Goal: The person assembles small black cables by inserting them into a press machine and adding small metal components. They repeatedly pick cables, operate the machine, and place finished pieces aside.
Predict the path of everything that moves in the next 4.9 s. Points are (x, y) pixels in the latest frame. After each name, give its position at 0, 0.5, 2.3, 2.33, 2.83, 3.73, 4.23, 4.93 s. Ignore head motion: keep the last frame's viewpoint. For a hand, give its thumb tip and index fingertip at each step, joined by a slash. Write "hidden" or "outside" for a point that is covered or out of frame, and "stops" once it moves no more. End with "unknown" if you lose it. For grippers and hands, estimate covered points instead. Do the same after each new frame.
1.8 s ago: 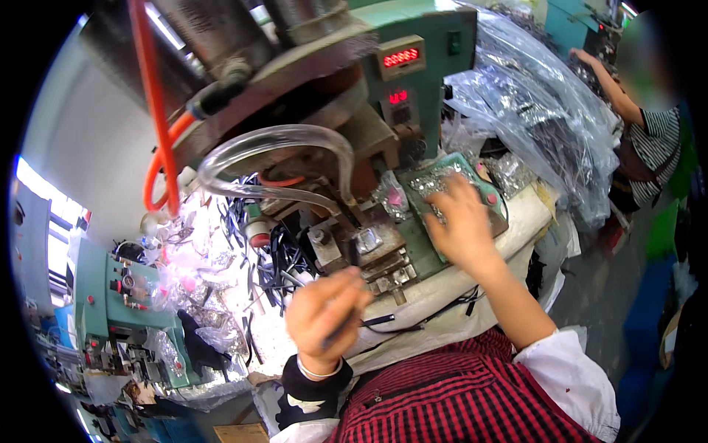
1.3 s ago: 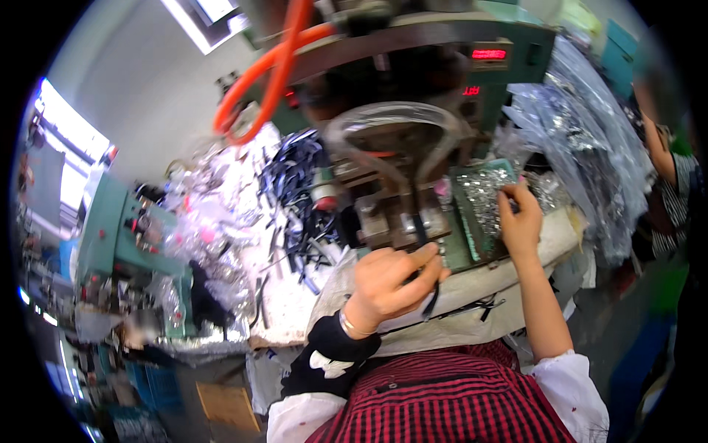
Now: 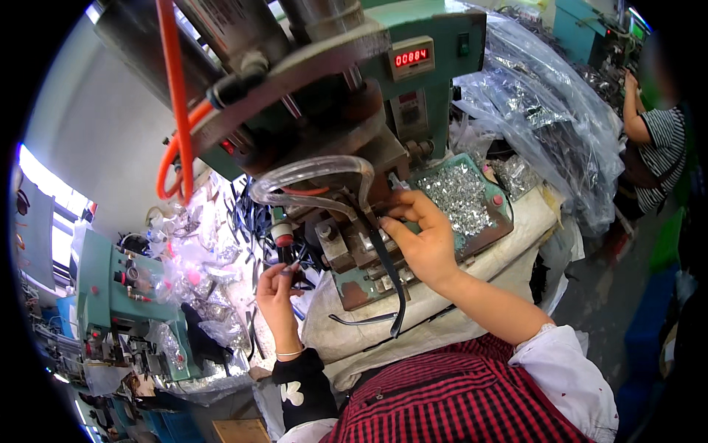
black plastic strip: (281, 274) (332, 313) (389, 266) (389, 266) hidden hidden hidden hidden
dark grey plastic strip: hidden hidden (273, 259) (272, 260) (343, 297) (339, 289) (394, 280) (397, 276)
left hand: (274, 267)/(283, 264) (340, 293)/(339, 283) (276, 254)/(276, 251) (280, 256)/(279, 252) (341, 296)/(334, 289) (353, 286)/(343, 283) (398, 276)/(403, 275) (233, 264)/(230, 260)
right hand: (384, 221)/(387, 199) (404, 236)/(401, 201) (392, 219)/(390, 205) (388, 220)/(389, 201) (373, 234)/(378, 198) (446, 244)/(446, 212) (453, 205)/(457, 200) (454, 191)/(456, 188)

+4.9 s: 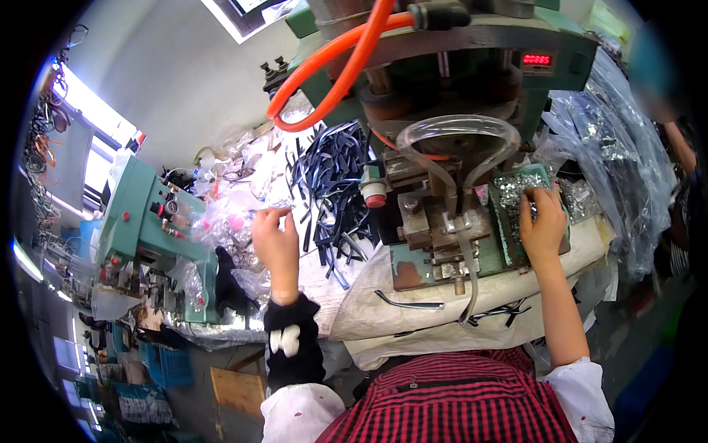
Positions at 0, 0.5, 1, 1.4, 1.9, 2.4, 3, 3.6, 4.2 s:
black plastic strip: (271, 210) (306, 230) (330, 218) (451, 263) (468, 265) (466, 265) (466, 265) (466, 265) hidden
black plastic strip: hidden hidden hidden hidden hidden hidden (348, 256) (336, 234) (452, 263)
left hand: (288, 219)/(285, 216) (324, 227)/(322, 226) (345, 212)/(348, 205) (458, 268)/(460, 263) (473, 269)/(472, 261) (351, 256)/(359, 249) (366, 268)/(363, 261) (384, 223)/(385, 220) (466, 263)/(470, 261)
right hand: (526, 199)/(529, 197) (519, 231)/(522, 224) (453, 216)/(452, 209) (528, 218)/(536, 208) (541, 203)/(541, 197) (521, 196)/(521, 190) (508, 210)/(506, 199) (467, 233)/(472, 195) (525, 205)/(529, 202)

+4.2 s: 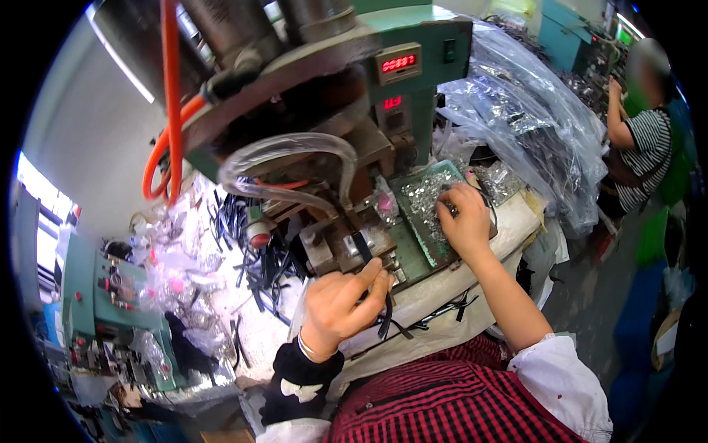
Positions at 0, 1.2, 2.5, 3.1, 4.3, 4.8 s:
black plastic strip: (377, 279) (393, 279) hidden hidden hidden hidden
black plastic strip: hidden hidden (222, 266) (377, 281) (387, 276) (375, 269)
left hand: (383, 278)/(384, 276) (282, 312)/(271, 320) (260, 247)/(249, 241) (388, 274)/(387, 273) (258, 284)/(261, 278) (246, 273)/(247, 261)
right hand: (442, 204)/(445, 199) (436, 219)/(433, 206) (365, 240)/(366, 206) (441, 206)/(447, 203) (446, 230)/(439, 220) (362, 233)/(363, 200)

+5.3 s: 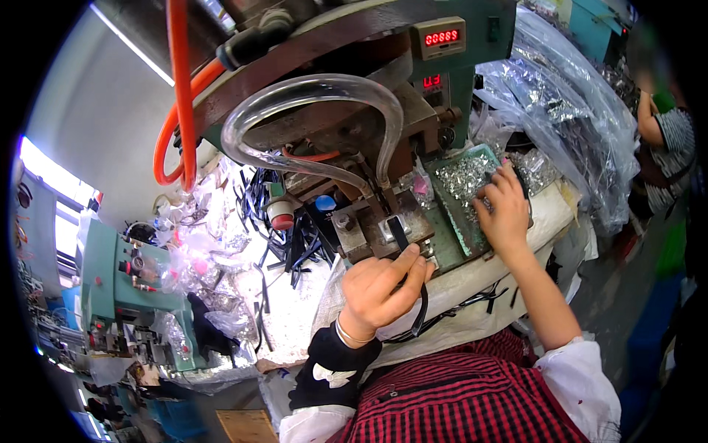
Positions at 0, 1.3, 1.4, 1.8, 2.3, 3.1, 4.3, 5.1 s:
black plastic strip: hidden (242, 248) (248, 248) (284, 285) (416, 268) (427, 266) hidden hidden
black plastic strip: hidden hidden hidden hidden hidden hidden (279, 266) (415, 269)
left hand: (423, 264)/(423, 263) (254, 256)/(251, 253) (263, 254)/(260, 252) (280, 275)/(282, 262) (425, 271)/(425, 266) (240, 234)/(239, 231) (285, 266)/(279, 261) (428, 270)/(426, 268)
right hand: (478, 201)/(485, 193) (493, 213)/(492, 205) (465, 217)/(463, 206) (401, 215)/(404, 187) (459, 202)/(465, 183) (479, 185)/(479, 181) (403, 232)/(404, 192) (462, 209)/(461, 198)

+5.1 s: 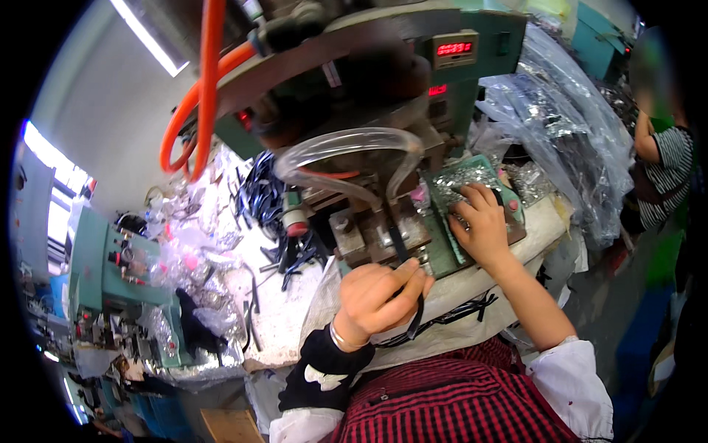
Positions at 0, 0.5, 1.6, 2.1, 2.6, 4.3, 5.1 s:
black plastic strip: (409, 275) (426, 271) hidden hidden hidden hidden hidden
black plastic strip: hidden hidden (260, 282) (408, 273) (469, 248) hidden hidden
black plastic strip: hidden hidden hidden hidden hidden (274, 294) (412, 282)
left hand: (425, 276)/(424, 274) (287, 268)/(285, 266) (297, 268)/(291, 259) (413, 282)/(427, 273) (303, 277)/(291, 263) (274, 279)/(274, 268) (408, 280)/(418, 275)
right hand: (458, 217)/(459, 207) (475, 191)/(474, 181) (396, 222)/(401, 189) (471, 210)/(475, 196) (497, 193)/(498, 185) (390, 229)/(398, 197) (468, 207)/(472, 193)

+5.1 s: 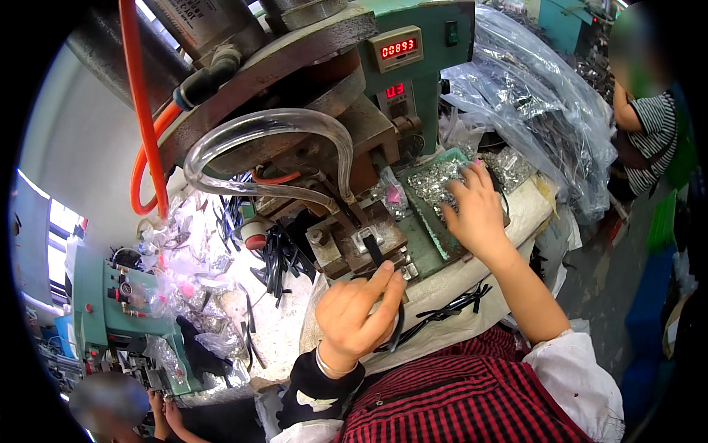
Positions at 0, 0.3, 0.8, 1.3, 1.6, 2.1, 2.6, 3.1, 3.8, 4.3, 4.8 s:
black plastic strip: hidden hidden hidden hidden (266, 293) (225, 268) (386, 278) (393, 273) (393, 273) (385, 271) hidden
black plastic strip: hidden hidden hidden hidden hidden hidden hidden hidden (266, 276) (264, 300) (387, 278)
left hand: (386, 283)/(393, 277) (391, 271)/(396, 268) (293, 311)/(291, 305) (279, 284)/(274, 282) (272, 293)/(267, 294) (240, 259)/(244, 251) (400, 277)/(395, 273) (366, 303)/(366, 297) (276, 273)/(273, 274) (283, 286)/(279, 280) (401, 286)/(399, 283)
right hand: (443, 202)/(445, 188) (454, 196)/(459, 191) (437, 196)/(436, 190) (462, 190)/(462, 185) (426, 199)/(424, 187) (364, 234)/(370, 198) (450, 204)/(454, 196) (443, 192)/(441, 185) (458, 208)/(456, 199) (368, 229)/(371, 201) (440, 204)/(445, 187)

